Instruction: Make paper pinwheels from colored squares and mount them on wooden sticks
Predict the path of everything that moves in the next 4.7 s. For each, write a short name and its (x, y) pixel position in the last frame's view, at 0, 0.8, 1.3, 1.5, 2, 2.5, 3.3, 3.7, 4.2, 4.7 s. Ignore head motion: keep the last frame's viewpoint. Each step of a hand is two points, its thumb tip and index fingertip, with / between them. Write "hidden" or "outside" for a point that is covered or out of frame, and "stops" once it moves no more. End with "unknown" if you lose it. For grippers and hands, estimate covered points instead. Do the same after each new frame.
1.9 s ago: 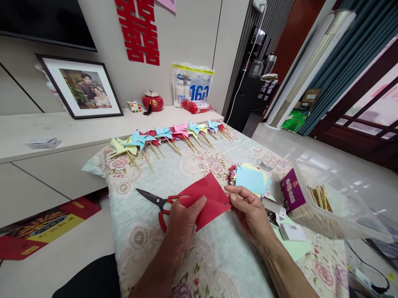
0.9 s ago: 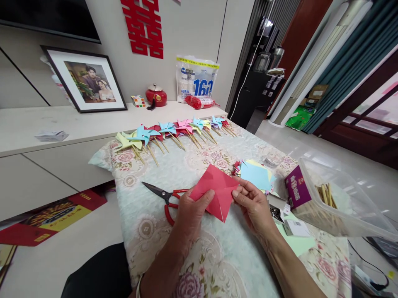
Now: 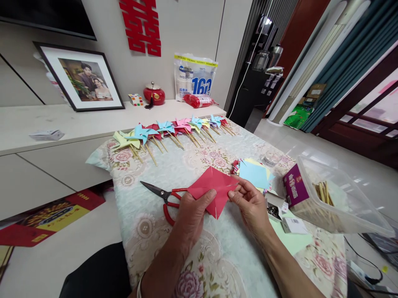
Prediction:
red paper square: (214, 190) (222, 194) (223, 205) (221, 202) (217, 191) (217, 192) (221, 192) (219, 191) (220, 191) (223, 193)
left hand: (220, 189)/(216, 185) (221, 193)/(220, 191) (225, 200)/(226, 197) (224, 200)/(223, 197) (218, 191)/(215, 187) (218, 191)/(216, 187) (222, 192)/(221, 193) (219, 192)/(217, 194) (221, 192)/(218, 197) (225, 195)/(223, 194)
right hand: (230, 191)/(232, 176) (235, 188)/(239, 169) stops

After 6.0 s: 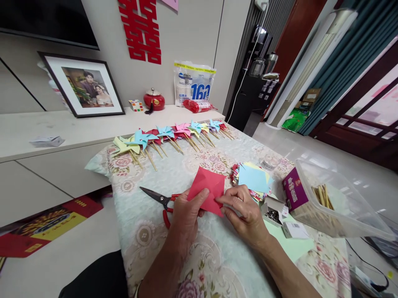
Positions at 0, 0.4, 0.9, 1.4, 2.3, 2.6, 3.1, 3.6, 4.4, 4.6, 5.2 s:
red paper square: (208, 190) (213, 192) (215, 193) (217, 195) (221, 205) (221, 212) (223, 210) (225, 201) (216, 200) (209, 196) (208, 196)
left hand: (211, 190)/(205, 192) (216, 194)/(210, 197) (218, 197)/(215, 198) (219, 198)/(218, 200) (219, 204)/(217, 210) (219, 210)/(218, 216) (222, 206)/(221, 209) (229, 205)/(225, 196) (218, 199)/(216, 195) (212, 195)/(210, 192) (212, 196)/(208, 194)
right hand: (226, 205)/(215, 200) (224, 207)/(221, 210) (224, 204)/(225, 210) (225, 205)/(227, 211) (238, 194)/(234, 180) (231, 213)/(223, 184) (225, 211)/(223, 185) (227, 200)/(229, 181) (233, 196)/(236, 178) (232, 198)/(233, 187) (224, 209)/(216, 210)

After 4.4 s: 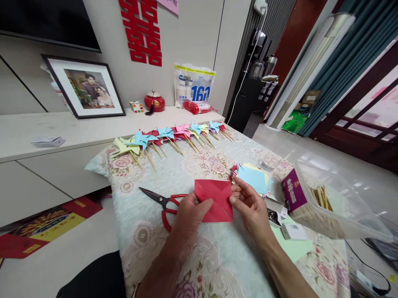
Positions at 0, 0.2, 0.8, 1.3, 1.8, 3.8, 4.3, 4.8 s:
red paper square: (214, 200) (208, 196) (206, 197) (212, 199) (215, 201) (221, 215) (224, 213) (225, 203)
left hand: (216, 200)/(215, 195) (211, 196)/(208, 193) (210, 196)/(207, 195) (214, 203)/(212, 199) (217, 206)/(217, 199) (216, 223)/(216, 221) (221, 218)/(219, 219) (226, 210)/(222, 203)
right hand: (231, 197)/(235, 179) (231, 198)/(232, 188) (223, 210)/(214, 211) (221, 211)/(220, 216) (221, 208)/(223, 215) (221, 222)/(216, 188) (226, 218)/(219, 187) (226, 203)/(228, 187)

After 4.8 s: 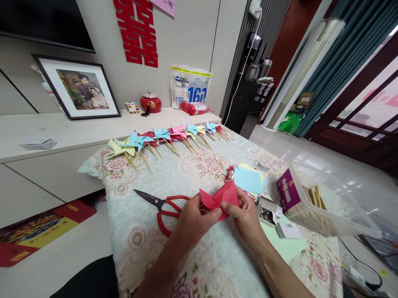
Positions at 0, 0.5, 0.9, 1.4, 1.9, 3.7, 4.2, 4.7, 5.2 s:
red paper square: (220, 204) (213, 205) (202, 202) (202, 203) (206, 207) (208, 210) (208, 210) (212, 222) (214, 224)
left hand: (222, 210)/(218, 203) (215, 206)/(212, 208) (205, 199)/(205, 197) (206, 204)/(202, 207) (210, 211)/(205, 213) (210, 214)/(205, 214) (210, 214)/(206, 216) unknown
right hand: (222, 203)/(223, 188) (222, 201)/(220, 187) (222, 205)/(220, 192) (213, 215)/(210, 217) (212, 214)/(217, 219) (218, 218)/(221, 221) (214, 217)/(220, 220) (218, 218)/(213, 189) (221, 228)/(206, 195)

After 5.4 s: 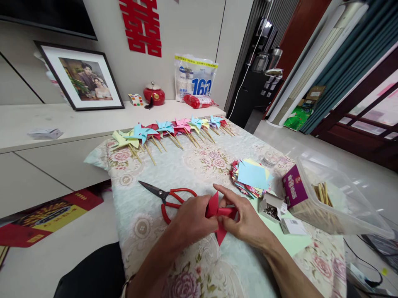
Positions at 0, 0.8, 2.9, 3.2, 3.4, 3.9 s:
red paper square: (219, 216) (221, 200) (204, 197) (206, 198) (207, 199) (210, 200)
left hand: (216, 218)/(212, 217) (225, 201)/(225, 198) unknown
right hand: (225, 219)/(211, 187) (224, 199)/(225, 178) (220, 210)/(214, 209) (217, 209)/(213, 211) (217, 210)/(215, 213) (221, 206)/(221, 212)

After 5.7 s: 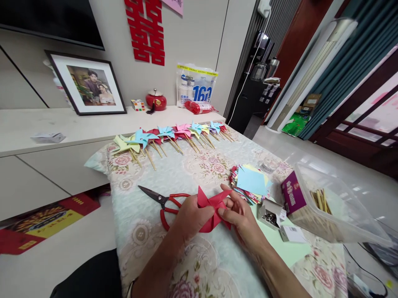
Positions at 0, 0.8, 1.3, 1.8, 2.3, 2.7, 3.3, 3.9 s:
red paper square: (213, 208) (215, 210) (213, 207) (211, 206) (210, 206) (211, 206) (210, 207) (206, 202)
left hand: (214, 211)/(210, 214) (215, 214)/(213, 214) (214, 207)/(210, 211) (211, 205)/(205, 208) (212, 206)/(208, 209) (212, 206)/(206, 208) (211, 206)/(207, 209) (208, 201)/(203, 205)
right hand: (218, 208)/(221, 185) (218, 214)/(221, 185) (227, 202)/(226, 188) (274, 213)/(270, 219) (273, 212)/(268, 217) (271, 212)/(267, 217) (275, 213)/(274, 219) (252, 199)/(254, 203)

